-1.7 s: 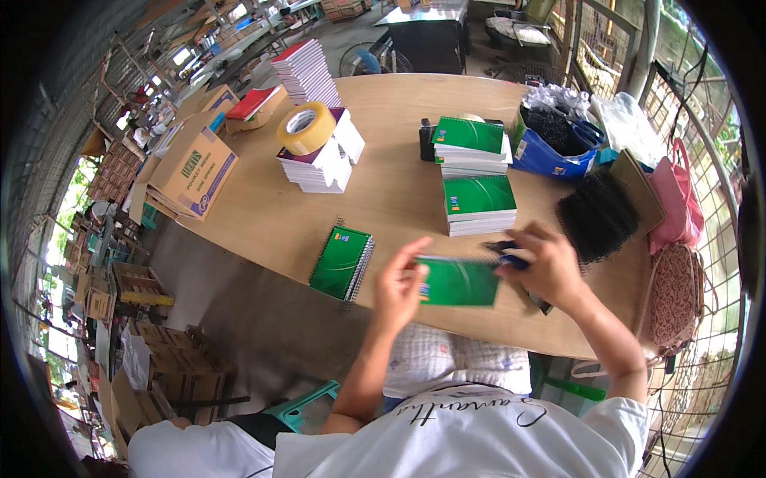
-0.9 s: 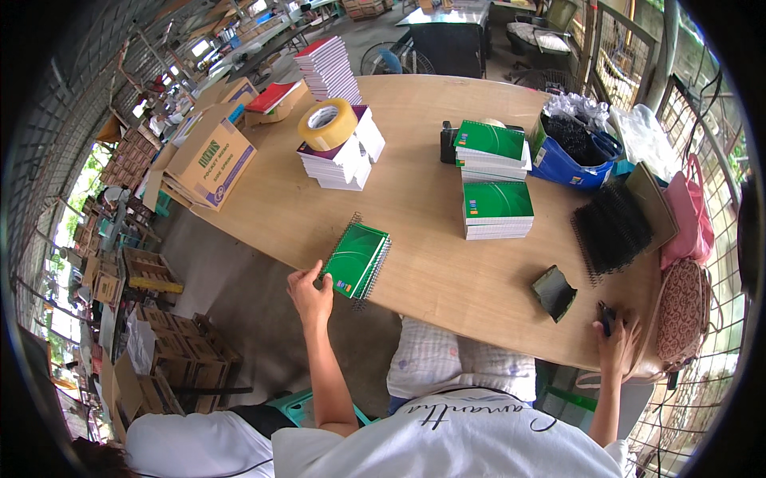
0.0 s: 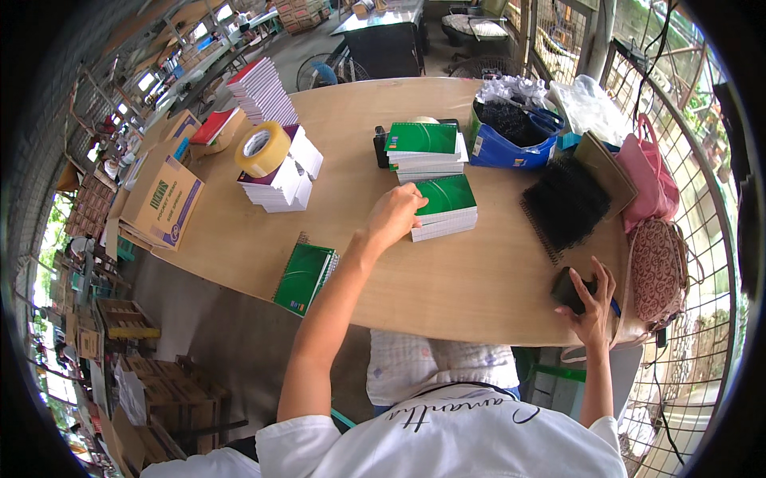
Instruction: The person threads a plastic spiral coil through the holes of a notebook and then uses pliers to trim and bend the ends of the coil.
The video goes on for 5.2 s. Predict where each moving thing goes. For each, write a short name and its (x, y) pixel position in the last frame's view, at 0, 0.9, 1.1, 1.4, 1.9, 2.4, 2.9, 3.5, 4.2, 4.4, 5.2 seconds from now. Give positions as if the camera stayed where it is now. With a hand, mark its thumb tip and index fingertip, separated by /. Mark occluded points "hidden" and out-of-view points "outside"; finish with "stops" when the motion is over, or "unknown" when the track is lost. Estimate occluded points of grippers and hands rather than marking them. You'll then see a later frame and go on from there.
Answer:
green notebook: (444, 195) (443, 193) (443, 194) (458, 196) (457, 200) (454, 198) (429, 197) (443, 273) (445, 273) (446, 272) (426, 279)
left hand: (416, 219)/(426, 199) (410, 217)/(422, 204) (412, 218)/(421, 205) (447, 220)/(463, 196) (451, 219)/(473, 204) (452, 200)/(467, 169) (403, 205)/(364, 170) (439, 272)/(431, 263) (440, 271)/(431, 265) (439, 272)/(430, 265) (429, 283)/(411, 273)
right hand: (558, 305)/(570, 272) (486, 228)/(493, 180) (488, 227)/(495, 180) (496, 228)/(502, 195) (500, 266)/(506, 234) (499, 223)/(498, 206) (458, 203)/(472, 182) (523, 223)/(515, 214) (483, 278)/(480, 271) (483, 277)/(480, 263) (546, 283)/(574, 261)

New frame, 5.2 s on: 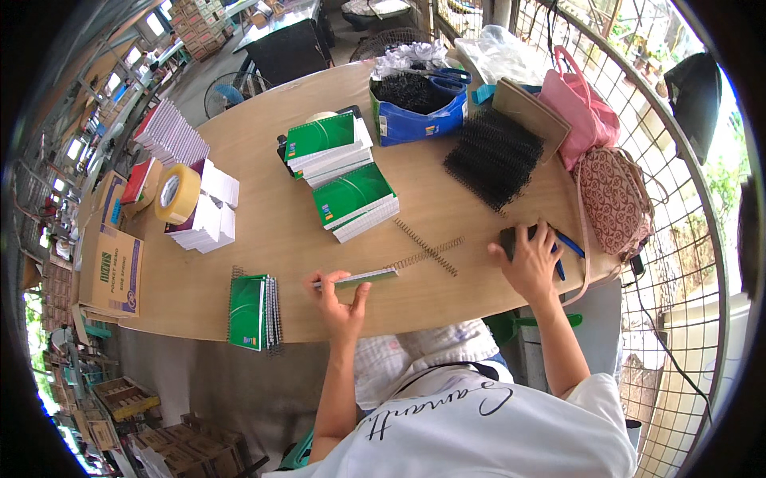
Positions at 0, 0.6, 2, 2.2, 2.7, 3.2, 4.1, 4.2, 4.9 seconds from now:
green notebook: (361, 278) (364, 284) (389, 285) (388, 281) (400, 283) (397, 284) (381, 287) (383, 289) (379, 303)
blue-handled pliers: (563, 245) (563, 245) (563, 245) (563, 245) (563, 245) (563, 245) (548, 267) (535, 253) (381, 268)
dark green curved pad: (517, 241) (525, 254) (395, 269) (393, 259) (379, 264) (390, 237) (421, 237) stops
black spiral coil: (424, 255) (427, 270) (431, 282) (420, 277) (411, 284) (404, 279) (385, 266) (388, 268) (389, 290)
left hand: (367, 281)/(347, 277) (377, 285)/(348, 276) (403, 287)/(366, 272) (367, 279)/(349, 269) (367, 275)/(347, 260) (366, 277)/(339, 253) (346, 273)/(301, 246) (350, 274)/(305, 244) (347, 282)/(318, 254)
right hand: (492, 246)/(516, 216) (551, 274)/(504, 243) (401, 261)/(397, 262) (398, 259)/(398, 264) (390, 257)/(390, 259) (399, 253)/(397, 232) (549, 272)/(556, 243) (531, 267)/(536, 236) (395, 277)/(386, 255)

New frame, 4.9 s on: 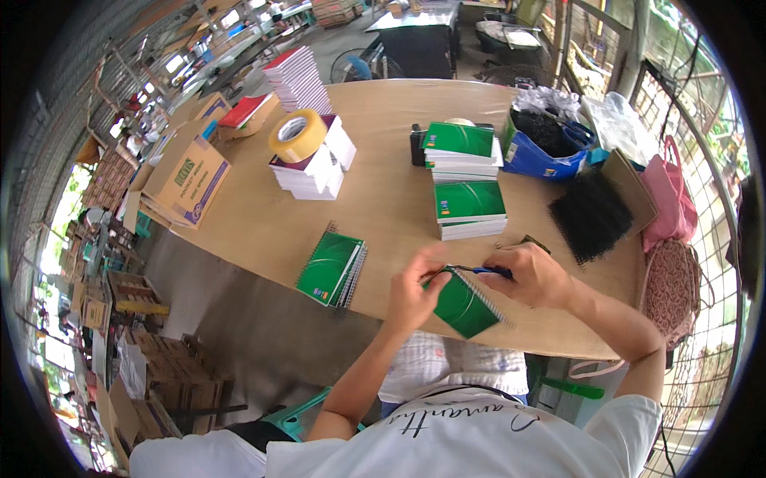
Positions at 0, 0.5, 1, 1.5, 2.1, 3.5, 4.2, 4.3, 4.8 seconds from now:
green notebook: (462, 304) (334, 278) (335, 266) stops
green notebook: (469, 198) (469, 198) (469, 198) (469, 198) (471, 196) (471, 199) (473, 281) (474, 281) (467, 279)
blue-handled pliers: (488, 271) (577, 293) (588, 295) stops
dark green curved pad: (531, 245) (531, 245) (531, 245) (531, 245) (556, 264) (555, 257) stops
left hand: (444, 274)/(428, 240) (354, 243)/(363, 239) (287, 281)/(300, 257) (297, 273)/(293, 261) (443, 200)/(438, 183) (445, 192)/(430, 157) (463, 275)/(456, 266) (462, 275)/(456, 267) (458, 274)/(450, 268)
right hand: (491, 285)/(491, 263) (575, 301)/(583, 278) (373, 259)/(381, 231) (367, 235)/(370, 234) (535, 288)/(541, 267) (498, 207)/(512, 192) (518, 280)/(513, 269) (515, 282)/(510, 274) (508, 285)/(504, 278)

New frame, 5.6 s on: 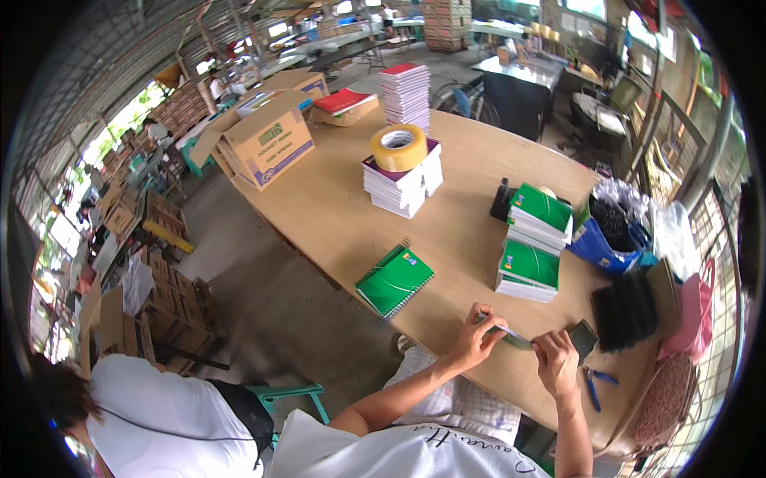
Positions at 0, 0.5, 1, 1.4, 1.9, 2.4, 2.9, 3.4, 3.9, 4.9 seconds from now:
green notebook: (512, 336) (509, 334) (505, 338) (512, 341) (515, 346) (518, 350) (517, 349) (515, 355) (507, 350) (508, 361)
blue-handled pliers: (595, 382) (595, 382) (595, 382) (595, 382) (595, 382) (595, 382) (595, 382) (585, 367) (518, 340) (567, 321)
dark green curved pad: (582, 339) (578, 339) (546, 337) (552, 335) (539, 338) (541, 329) (545, 323) (535, 334) stops
black spiral coil: (536, 349) (550, 354) (544, 368) (547, 371) (536, 366) (532, 352) (528, 346) (530, 348) (534, 345) (525, 355)
left hand: (503, 333)/(502, 324) (513, 336)/(503, 317) (511, 340)/(501, 316) (516, 346)/(505, 322) (517, 348)/(507, 321) (501, 330)/(501, 304) (501, 330)/(499, 297) (501, 332)/(499, 290) (509, 340)/(502, 287) (502, 333)/(496, 283)
right hand: (532, 354)/(533, 338) (571, 371)/(578, 333) (550, 349)/(546, 336) (545, 346)/(542, 340) (541, 342)/(534, 340) (534, 338)/(530, 338) (549, 342)/(552, 324) (578, 374)/(593, 354) (518, 346)/(526, 325) (544, 337)/(537, 317)

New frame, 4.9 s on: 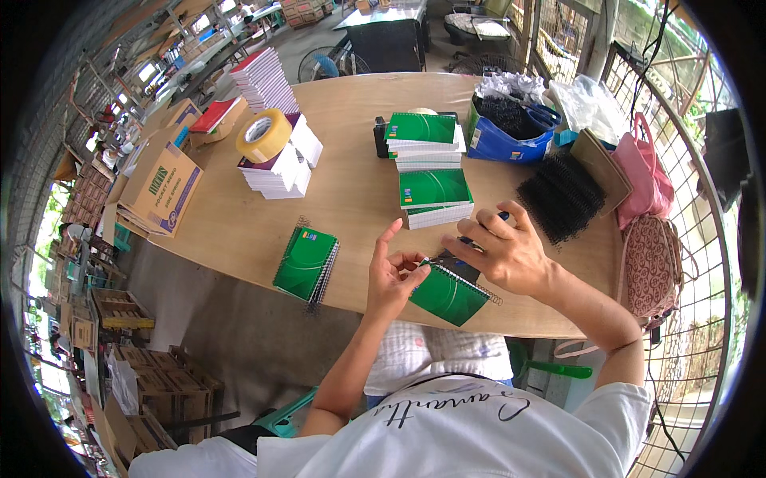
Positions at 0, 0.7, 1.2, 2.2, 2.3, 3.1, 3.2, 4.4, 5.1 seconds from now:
green notebook: (449, 294) (299, 259) (313, 249) (301, 255) stops
green notebook: (434, 188) (434, 188) (434, 188) (442, 186) (443, 186) (445, 187) (444, 188) (440, 260) (445, 265)
blue-handled pliers: (481, 233) (532, 271) (538, 273) (577, 277) stops
dark green curved pad: (460, 265) (460, 265) (460, 265) (532, 267) stops
black spiral coil: (464, 281) (326, 272) (327, 271) hidden hidden hidden hidden hidden hidden
black spiral coil: hidden hidden hidden hidden hidden hidden hidden (520, 207) (494, 255)
left hand: (429, 269)/(401, 222) (270, 268)/(264, 253) (336, 278)/(292, 223) (434, 209)/(439, 187) (432, 209)/(438, 189) (428, 201)/(438, 190) (428, 200)/(439, 190) (429, 255)/(427, 247) (436, 258)/(431, 254)
right hand: (472, 257)/(452, 240) (526, 284)/(536, 254) (529, 286)/(547, 256) (512, 298)/(527, 256) (516, 298)/(531, 254) (496, 212)/(493, 188) (492, 188)/(487, 177) (530, 214)/(532, 209) (493, 261)/(489, 254)

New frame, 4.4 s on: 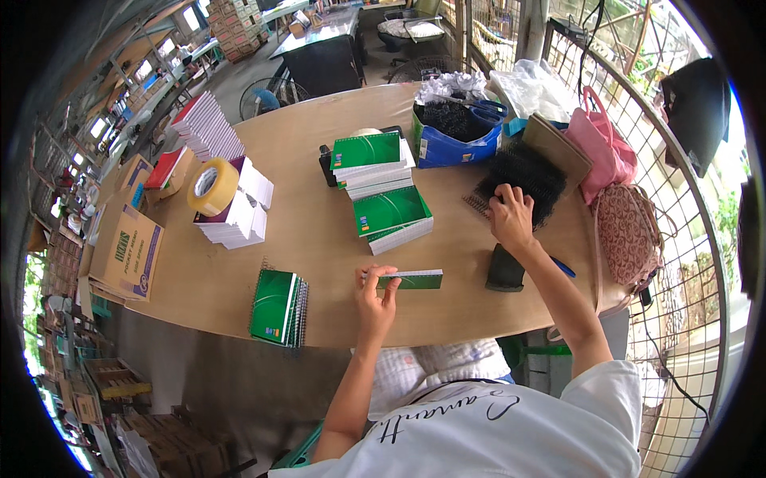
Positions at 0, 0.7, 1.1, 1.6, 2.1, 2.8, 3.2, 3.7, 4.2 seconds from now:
green notebook: (410, 280) (417, 283) (415, 283) (422, 292) (409, 309) (423, 307) (427, 303) (437, 303) (441, 303)
dark green curved pad: (505, 270) (505, 270) (505, 270) (505, 270) (505, 270) (496, 258) (510, 231) (461, 285) (461, 287)
black spiral coil: (481, 208) (464, 264) (459, 269) (458, 281) hidden hidden (493, 312) (472, 305) (472, 309)
left hand: (399, 277)/(394, 270) (406, 279)/(401, 276) (402, 280)/(397, 276) (407, 290)/(402, 287) (408, 307)/(399, 305) (422, 308)/(402, 295) (434, 306)/(410, 294) (443, 304)/(416, 290) (451, 305)/(422, 290)
right hand: (493, 212)/(494, 206) (464, 270)/(458, 264) (461, 274)/(455, 267) (456, 291)/(456, 281) (439, 314)/(448, 305) (470, 297)/(472, 266) (495, 241)/(495, 216) (463, 277)/(455, 280) (456, 279)/(450, 282)

